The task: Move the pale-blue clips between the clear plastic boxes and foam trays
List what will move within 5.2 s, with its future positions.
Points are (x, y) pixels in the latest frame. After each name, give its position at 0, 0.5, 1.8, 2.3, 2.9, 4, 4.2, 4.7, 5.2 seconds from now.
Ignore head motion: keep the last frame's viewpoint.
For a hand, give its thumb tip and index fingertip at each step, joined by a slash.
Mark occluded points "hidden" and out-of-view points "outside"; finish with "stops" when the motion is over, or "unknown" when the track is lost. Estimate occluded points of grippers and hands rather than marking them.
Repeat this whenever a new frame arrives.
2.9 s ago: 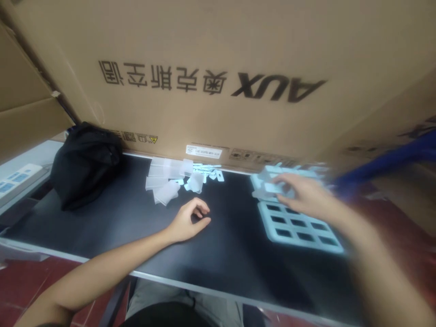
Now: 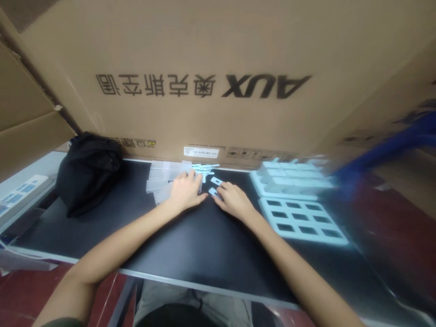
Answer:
clear plastic box: (198, 185) (203, 193) (210, 211) (208, 211) (201, 214) (199, 210) (200, 211) (201, 212) (292, 199)
pale-blue slotted lid: (213, 192) (226, 194) (218, 207) (214, 208) (207, 211) (204, 208) (206, 207) (207, 208) (309, 195)
pale-blue stick clip: hidden hidden hidden hidden (207, 171) (220, 164) (220, 188) (211, 206) (320, 193)
left hand: (205, 193)/(199, 182) (209, 198)/(214, 190) (217, 228)/(214, 201) (217, 223)/(221, 200) (213, 222)/(214, 211) (211, 219)/(210, 200) (214, 222)/(210, 194) (216, 222)/(212, 204) (214, 220)/(214, 202)
right hand: (215, 195)/(219, 197) (227, 196)/(228, 193) (217, 204)/(217, 201) (216, 201)/(216, 200) (208, 172)/(206, 171) (217, 176)/(218, 173) (215, 193)/(222, 190) (209, 215)/(211, 208) (319, 201)/(308, 194)

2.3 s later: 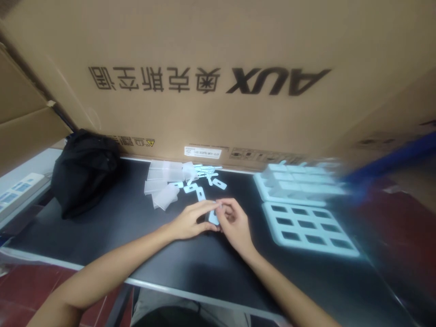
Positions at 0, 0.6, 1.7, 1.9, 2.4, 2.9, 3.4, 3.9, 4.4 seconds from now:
clear plastic box: (207, 217) (201, 220) (200, 214) (201, 216) (202, 218) (302, 207) (327, 211) (324, 211) (332, 209)
pale-blue slotted lid: (214, 217) (207, 219) (205, 214) (207, 213) (209, 215) (321, 203) (343, 206) (340, 206) (343, 204)
pale-blue stick clip: hidden (208, 173) (223, 168) (224, 196) (213, 215) (334, 202) (354, 205) (354, 203) (354, 200)
left hand: (217, 230)/(222, 204) (212, 229)/(214, 216) (211, 225)/(209, 204) (214, 228)/(210, 198) (216, 229)/(212, 209) (214, 226)/(214, 207) (212, 223)/(215, 211) (213, 225)/(217, 219) (212, 227)/(217, 224)
right hand: (216, 207)/(217, 205) (209, 174)/(206, 172) (218, 179)/(219, 176) (215, 199)/(223, 195) (208, 222)/(210, 214) (329, 210)/(318, 201) (355, 211)/(342, 204) (334, 206)/(336, 208) (308, 226)/(316, 216)

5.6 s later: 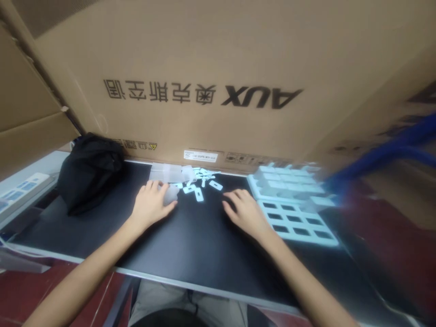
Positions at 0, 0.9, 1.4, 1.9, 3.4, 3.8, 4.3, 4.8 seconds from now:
clear plastic box: (170, 193) (202, 204) (213, 207) (210, 214) (203, 212) (204, 214) (210, 219) (295, 203)
pale-blue slotted lid: (199, 194) (219, 203) (227, 201) (218, 210) (210, 208) (210, 209) (218, 216) (305, 199)
pale-blue stick clip: hidden hidden hidden hidden (230, 175) (222, 197) (225, 215) (316, 199)
left hand: (175, 201)/(169, 189) (203, 213)/(205, 195) (216, 219)/(221, 199) (219, 232)/(221, 202) (208, 213)/(214, 206) (202, 210)/(216, 209) (217, 232)/(224, 207) (220, 221)/(225, 219)
right hand: (227, 202)/(224, 197) (224, 205)/(222, 206) (231, 202)/(234, 191) (221, 209)/(220, 202) (228, 177)/(227, 178) (221, 200)/(219, 203) (226, 219)/(213, 213) (310, 203)/(303, 196)

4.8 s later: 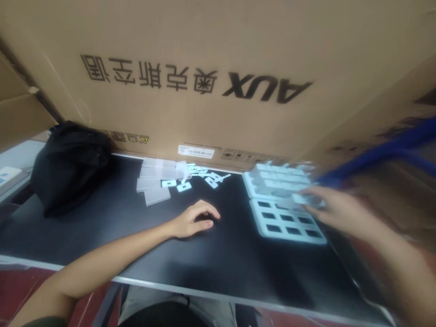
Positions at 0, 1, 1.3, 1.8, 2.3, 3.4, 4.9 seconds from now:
clear plastic box: (157, 195) (157, 195) (157, 195) (160, 194) (165, 199) (183, 212) (197, 220)
left hand: (215, 224)/(220, 220) (217, 232)/(217, 230) (209, 226)/(210, 221) (163, 202)/(159, 196) (160, 206)/(165, 200) (184, 226)/(185, 199) (201, 237)/(204, 209)
right hand: (305, 203)/(298, 196) (302, 204)/(294, 199) (299, 208)/(296, 197) (277, 223)/(276, 221) (241, 202)/(240, 199) (214, 177)/(215, 172) (214, 188)/(212, 185)

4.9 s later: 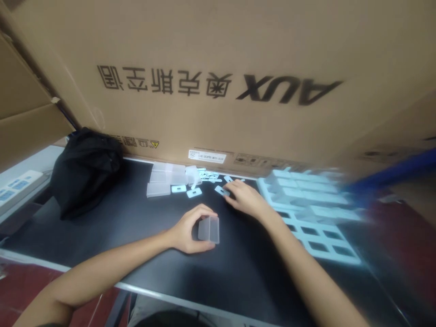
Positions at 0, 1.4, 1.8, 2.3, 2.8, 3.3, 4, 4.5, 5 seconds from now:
clear plastic box: (209, 230) (198, 227) (196, 228) (193, 228) (196, 229) (193, 231) (194, 237) (198, 243) (219, 239)
pale-blue slotted lid: (222, 192) (204, 226) (204, 227) (201, 226) (203, 227) (199, 228) (203, 237) (206, 242) (234, 236)
pale-blue stick clip: hidden hidden hidden (236, 177) (238, 190) (213, 221) (208, 235) (214, 242) (244, 238)
left hand: (214, 248)/(217, 218) (214, 248)/(211, 218) (209, 240)/(211, 216) (205, 234)/(211, 221) (208, 241)/(213, 224) (208, 236)/(212, 230) (211, 255)/(215, 230) (208, 257)/(208, 224) (219, 260)/(223, 219)
right hand: (227, 194)/(224, 191) (203, 230)/(213, 240) (227, 191)/(226, 197) (244, 184)/(237, 183) (235, 193)/(236, 193) (207, 226)/(206, 227) (210, 242)/(198, 235) (214, 245)/(204, 243) (240, 241)/(230, 232)

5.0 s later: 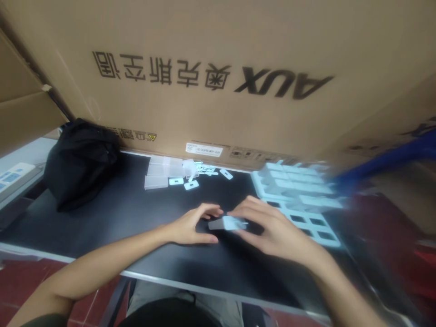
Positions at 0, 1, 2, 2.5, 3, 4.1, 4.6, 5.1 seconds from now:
clear plastic box: (217, 224) (198, 218) (203, 220) (207, 216) (268, 205) (280, 203) stops
pale-blue slotted lid: (230, 223) (201, 206) (207, 211) (210, 210) (277, 200) (290, 197) stops
pale-blue stick clip: (240, 223) (206, 197) (210, 203) (213, 206) (284, 196) hidden hidden hidden
left hand: (216, 245)/(220, 209) (192, 208)/(198, 203) (200, 219)/(200, 206) (210, 223)/(204, 201) (210, 221)/(211, 202) (207, 220)/(210, 216) (183, 183)/(183, 180) (184, 187)/(184, 184)
right hand: (236, 226)/(226, 219) (213, 213)/(207, 208) (211, 216)/(211, 209) (205, 219)/(217, 198) (265, 205)/(281, 194) (289, 203)/(295, 200) (257, 200)/(261, 194) (194, 168)/(201, 165)

